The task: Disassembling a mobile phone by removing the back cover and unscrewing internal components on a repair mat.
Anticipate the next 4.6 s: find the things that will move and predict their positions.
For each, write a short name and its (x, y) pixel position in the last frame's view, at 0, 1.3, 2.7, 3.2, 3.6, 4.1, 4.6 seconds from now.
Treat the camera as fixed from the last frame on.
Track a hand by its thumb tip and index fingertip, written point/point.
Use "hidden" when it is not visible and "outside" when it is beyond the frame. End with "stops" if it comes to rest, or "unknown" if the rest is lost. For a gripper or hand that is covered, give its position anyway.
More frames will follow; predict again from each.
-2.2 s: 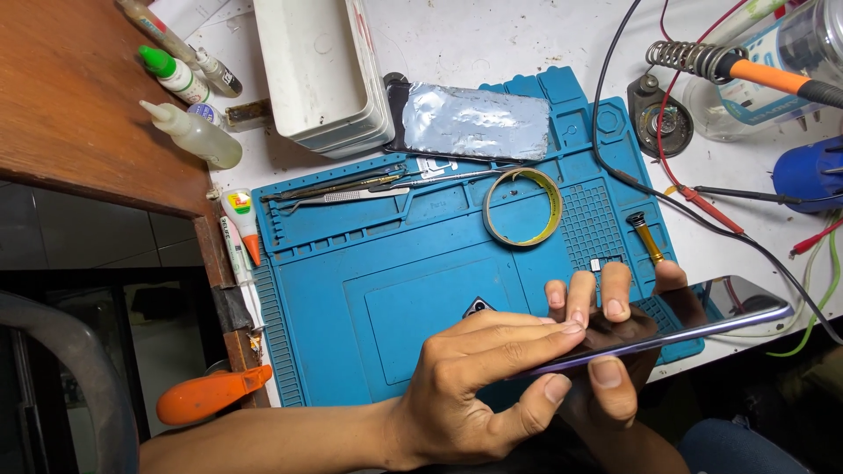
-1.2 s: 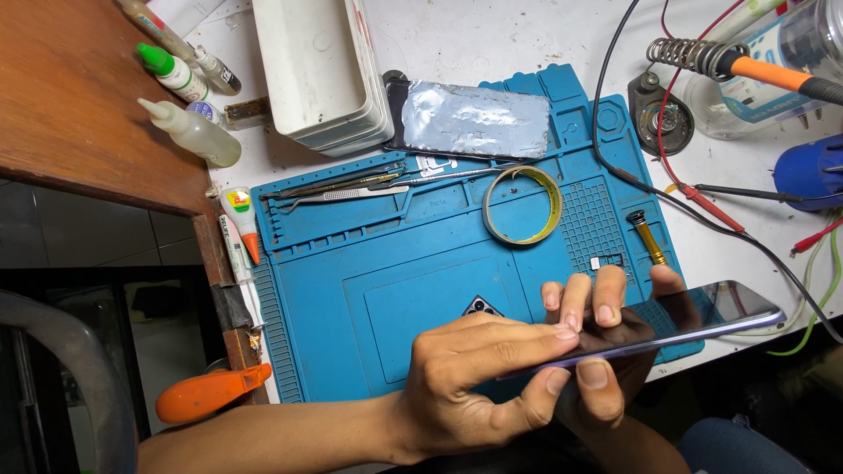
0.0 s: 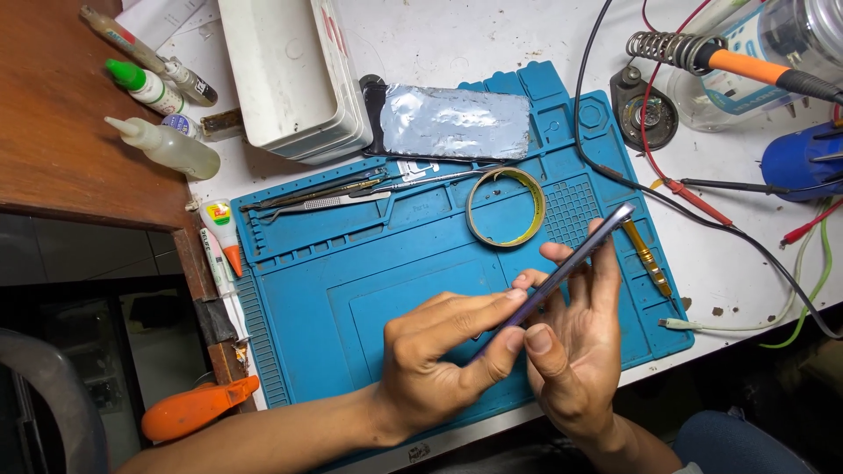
purple smartphone: (551, 286) (529, 305) (551, 313) (547, 314) (553, 309) (552, 316) (548, 320)
left hand: (518, 333)/(518, 298) (510, 303)/(488, 222) (510, 335)/(501, 244) (506, 334)/(497, 243) (494, 314)/(484, 228) (498, 325)/(490, 220) (503, 334)/(499, 231)
right hand: (536, 326)/(598, 227) (573, 318)/(528, 278) (614, 305)/(528, 290) (613, 310)/(537, 295) (619, 302)/(514, 290) (616, 314)/(525, 302) (614, 312)/(550, 288)

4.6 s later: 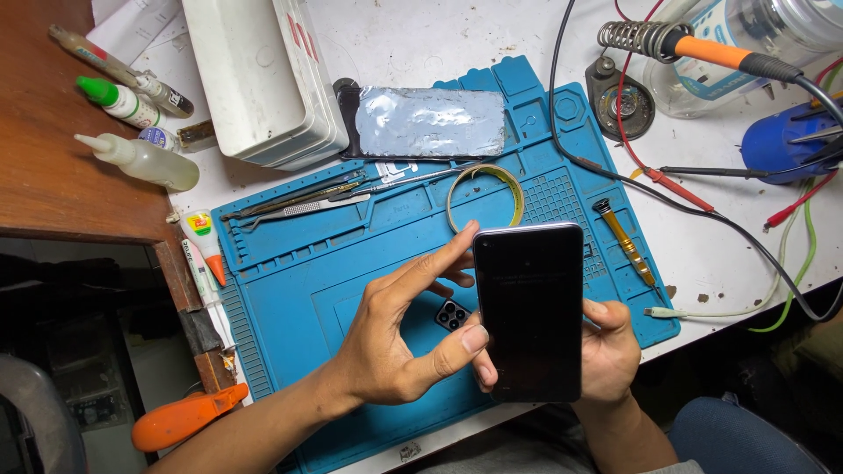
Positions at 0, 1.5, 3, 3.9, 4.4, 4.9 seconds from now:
purple smartphone: (529, 313) (403, 385) (458, 304) (461, 302) (467, 296) (467, 296)
square camera lens cover: (452, 316) (452, 316) (409, 330) (408, 329) (415, 321) (415, 321)
gold precision screwdriver: (626, 244) (626, 244) (626, 244) (626, 244) (622, 240) (677, 226)
left hand: (475, 330)/(469, 227) (386, 423)/(375, 348) (413, 384)/(411, 286) (412, 337)/(404, 312) (425, 348)/(412, 306) (420, 345)/(401, 289)
right hand: (594, 302)/(530, 282) (417, 424)/(394, 365) (424, 338)/(414, 324) (424, 384)/(414, 331) (587, 308)/(583, 255) (638, 249)/(654, 233)

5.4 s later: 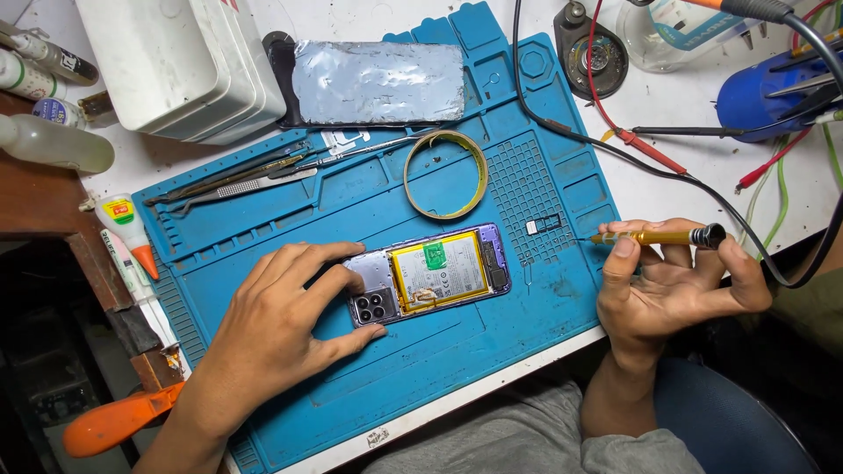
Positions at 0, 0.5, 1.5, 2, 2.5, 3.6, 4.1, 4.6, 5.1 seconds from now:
gold precision screwdriver: (659, 237) (669, 232) (655, 239) (683, 231) (679, 235) (661, 255) (588, 282) (577, 275) (550, 285)
left hand: (382, 332)/(356, 281) (385, 336)/(354, 280) (457, 310)/(439, 281) (443, 301)/(428, 277) (436, 294)/(418, 270) (435, 294)/(422, 266) (461, 334)/(464, 284) (457, 327)/(459, 283) (450, 325)/(453, 281)
right hand: (638, 234)/(722, 244) (654, 227)/(733, 244) (637, 235)/(709, 260) (665, 219)/(737, 252) (672, 222)/(743, 255) (645, 237)/(721, 266) (556, 263)/(633, 297) (548, 265)/(623, 295) (521, 307)/(597, 300)

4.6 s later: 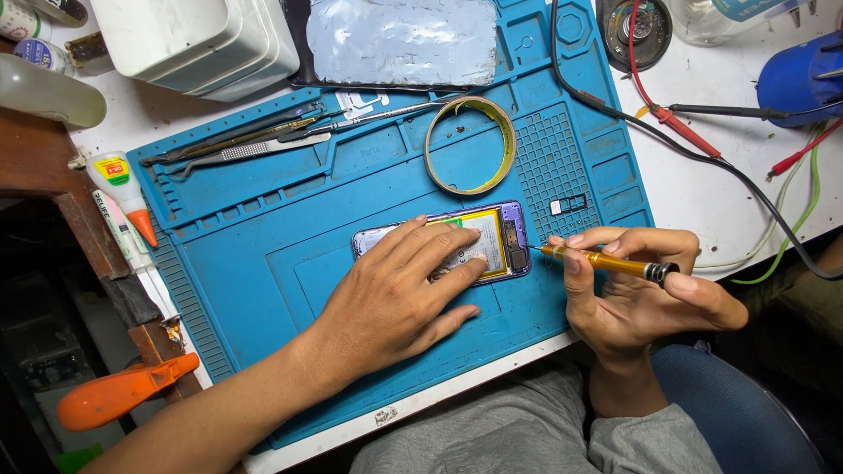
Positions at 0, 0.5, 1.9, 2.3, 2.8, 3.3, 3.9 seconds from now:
gold precision screwdriver: (606, 261) (570, 270) (576, 253) (693, 226) (683, 226) (633, 236) (608, 235)
right hand: (584, 249)/(675, 284) (549, 292)/(642, 288) (542, 272)/(625, 268) (675, 210)/(758, 239) (674, 206)/(756, 237) (628, 219)/(711, 251) (596, 223)/(681, 251)

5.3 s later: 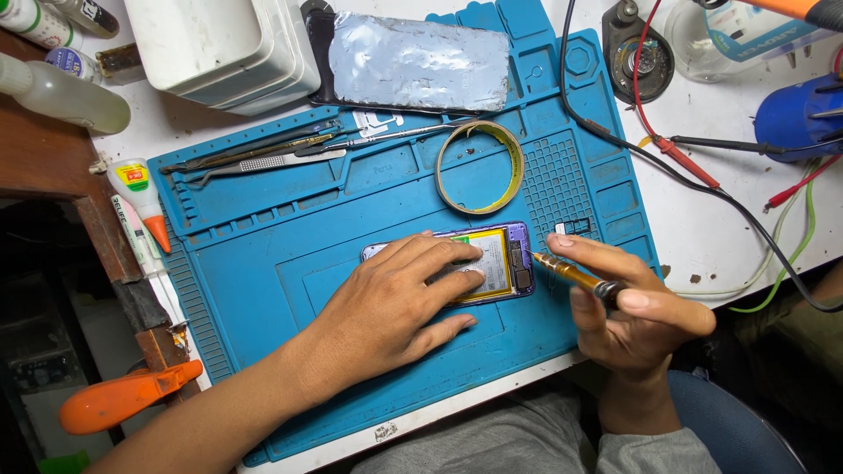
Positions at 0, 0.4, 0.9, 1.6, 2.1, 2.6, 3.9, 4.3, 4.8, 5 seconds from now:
gold precision screwdriver: (577, 275) (585, 266) (581, 271) (677, 259) (672, 262) (667, 289) (454, 323) (455, 321) (428, 343) (424, 341)
left hand: (475, 319)/(480, 278) (473, 322)/(476, 282) (457, 322)/(468, 252) (422, 330)/(420, 225) (421, 331)/(422, 226) (419, 335)/(423, 227) (420, 328)/(416, 233) stops
right hand: (584, 289)/(646, 299) (567, 287)/(648, 288) (557, 277)/(630, 286) (649, 243)/(740, 280) (662, 243)/(743, 282) (655, 264)/(751, 306) (439, 334)/(506, 350) (441, 331)/(505, 347) (434, 365)/(478, 371) (420, 384)/(484, 372)

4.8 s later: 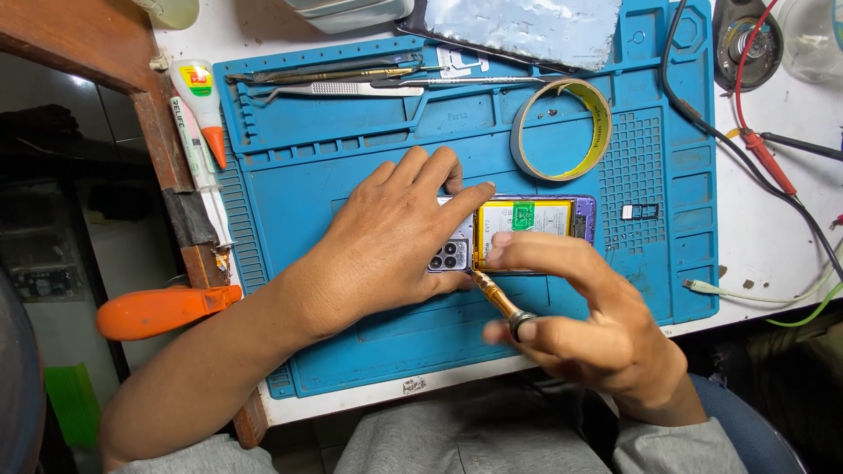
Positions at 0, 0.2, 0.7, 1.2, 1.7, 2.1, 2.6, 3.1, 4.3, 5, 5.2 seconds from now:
gold precision screwdriver: (501, 300) (499, 296) (504, 292) (495, 293) (507, 302) (502, 287) (779, 259) (751, 255) (553, 227) stops
right hand: (503, 324)/(556, 335) (492, 339)/(559, 337) (481, 325)/(557, 326) (471, 321)/(537, 322) (476, 311)/(537, 321) (479, 307)/(550, 320) (771, 234)/outside (738, 236)/(829, 277) (523, 221)/(612, 232) stops

